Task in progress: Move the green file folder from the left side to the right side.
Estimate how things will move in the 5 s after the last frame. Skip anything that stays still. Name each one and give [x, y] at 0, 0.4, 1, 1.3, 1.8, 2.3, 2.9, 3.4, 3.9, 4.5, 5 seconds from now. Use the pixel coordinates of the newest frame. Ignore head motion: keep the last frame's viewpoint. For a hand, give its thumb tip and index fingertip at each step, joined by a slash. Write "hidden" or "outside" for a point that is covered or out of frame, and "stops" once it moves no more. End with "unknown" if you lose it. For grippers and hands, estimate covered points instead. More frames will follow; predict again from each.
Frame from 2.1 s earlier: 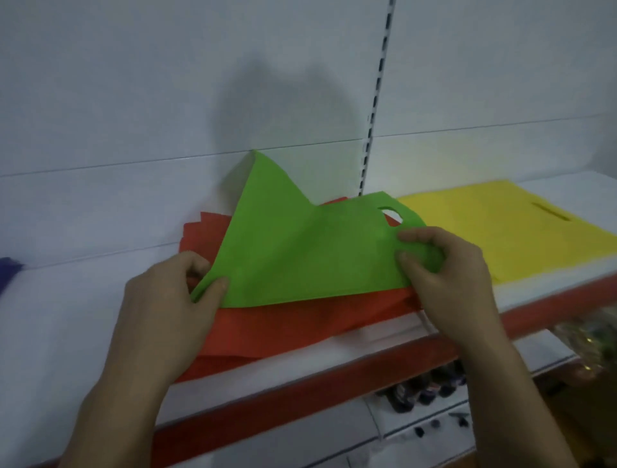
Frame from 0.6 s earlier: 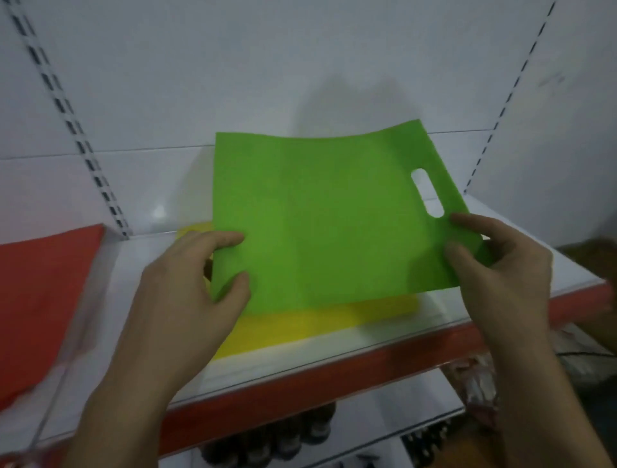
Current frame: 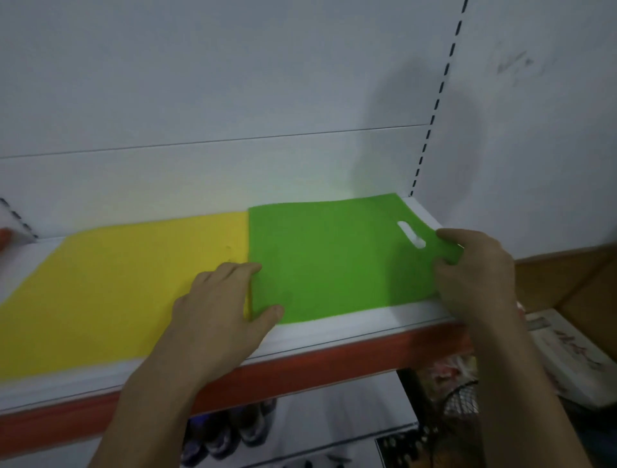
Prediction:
green file folder with handle slot: [342, 256] [356, 261] [360, 259] [350, 255] stops
left hand: [283, 306]/[260, 262] [273, 306]/[250, 272] [239, 311]/[246, 278] [236, 306]/[230, 279] outside unknown
right hand: [447, 264]/[442, 233] [460, 270]/[463, 244] [376, 286]/[379, 264] [362, 285]/[366, 264] [70, 345]/[101, 297] outside unknown

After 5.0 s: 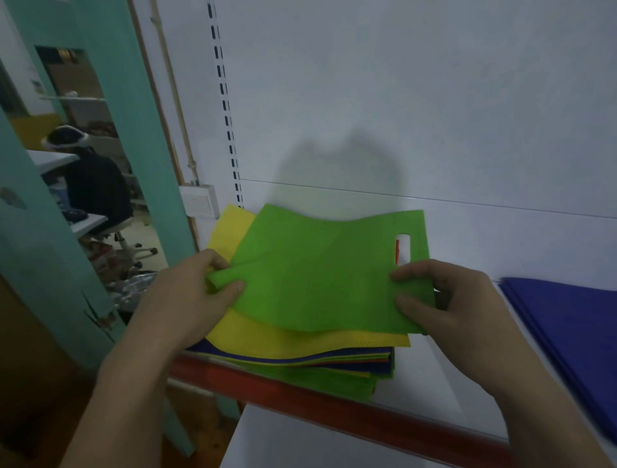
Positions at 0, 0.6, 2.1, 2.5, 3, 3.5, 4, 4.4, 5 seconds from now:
green file folder with handle slot: [328, 272] [442, 285] hidden hidden hidden outside outside outside outside
yellow file folder with handle slot: [304, 341] [506, 388] hidden hidden hidden hidden hidden hidden hidden
left hand: [246, 284]/[230, 270] [363, 288]/[392, 251] unknown
right hand: [398, 297]/[392, 282] [616, 361]/outside unknown

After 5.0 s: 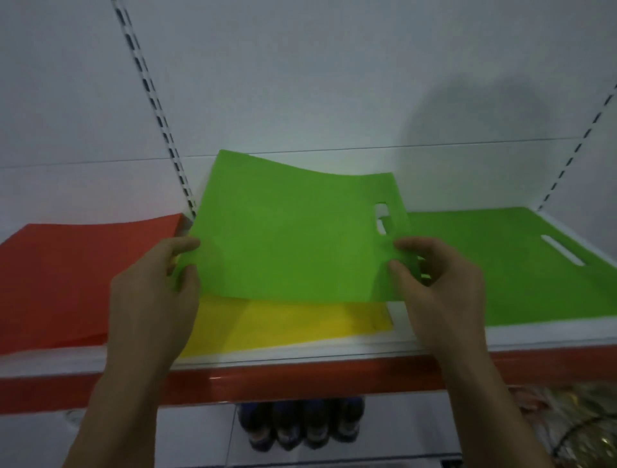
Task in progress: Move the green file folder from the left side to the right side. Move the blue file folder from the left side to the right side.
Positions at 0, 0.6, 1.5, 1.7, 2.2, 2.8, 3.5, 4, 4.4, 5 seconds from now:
green file folder with handle slot: [299, 234] [471, 258] [423, 224] stops
stack of red file folders: [72, 280] [72, 280] [72, 280] [72, 280] [55, 282] [61, 281] [108, 270] stops
left hand: [190, 274]/[196, 245] [443, 289]/[427, 267] [222, 304]/[209, 282] [75, 319]/[85, 295] outside outside outside outside outside outside
right hand: [390, 263]/[396, 245] outside [325, 273]/[323, 244] [184, 290]/[189, 255] [83, 306]/[115, 283] [44, 296]/[82, 287] outside outside outside outside

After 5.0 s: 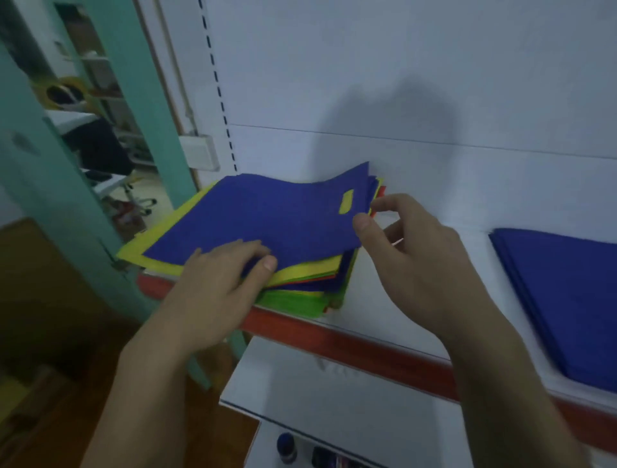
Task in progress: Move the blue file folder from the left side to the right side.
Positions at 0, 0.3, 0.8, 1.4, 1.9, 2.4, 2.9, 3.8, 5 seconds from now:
blue file folder with handle slot: [270, 220] [327, 226] [347, 221] [343, 231] [332, 213] [507, 241] outside outside outside
yellow file folder with handle slot: [289, 272] [289, 272] [271, 269] [249, 276] [249, 262] [591, 404] hidden hidden hidden
left hand: [277, 258]/[276, 257] [243, 242]/[257, 226] [228, 224]/[239, 215] [239, 234]/[230, 212] [207, 205]/[213, 180] [458, 251]/[504, 218] unknown
right hand: [359, 213]/[366, 207] [361, 232]/[366, 208] [346, 229]/[352, 212] [350, 233]/[346, 205] [362, 221]/[359, 192] outside unknown

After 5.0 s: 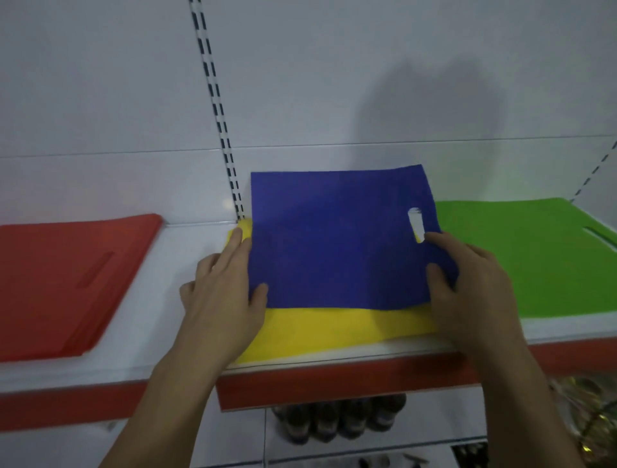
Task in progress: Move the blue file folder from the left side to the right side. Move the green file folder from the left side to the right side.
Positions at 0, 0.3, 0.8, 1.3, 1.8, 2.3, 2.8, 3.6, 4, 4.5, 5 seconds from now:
blue file folder with handle slot: [342, 239] [350, 245] [213, 163] outside outside [29, 284] [117, 266] stops
yellow file folder with handle slot: [333, 328] [358, 279] stops
left hand: [266, 278]/[249, 231] [301, 333]/[267, 233] outside outside outside outside outside outside outside outside outside
right hand: [433, 268]/[427, 235] [376, 224]/[386, 186] outside outside outside outside outside outside outside outside outside

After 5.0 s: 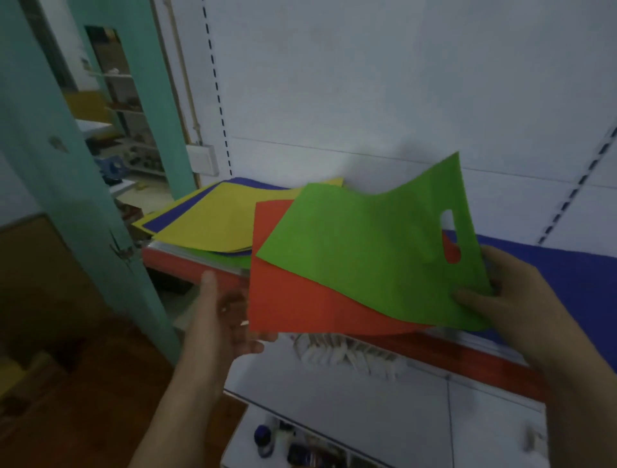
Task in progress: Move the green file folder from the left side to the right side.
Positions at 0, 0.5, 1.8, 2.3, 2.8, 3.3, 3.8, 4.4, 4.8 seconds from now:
green file folder with handle slot: [376, 251] [412, 254] outside outside hidden hidden hidden hidden hidden
red file folder with handle slot: [304, 299] [352, 352] outside outside stops
left hand: [217, 270]/[260, 295] [308, 300]/[327, 284] outside outside outside unknown
right hand: [454, 295]/[446, 258] [514, 296]/[512, 275] outside outside unknown

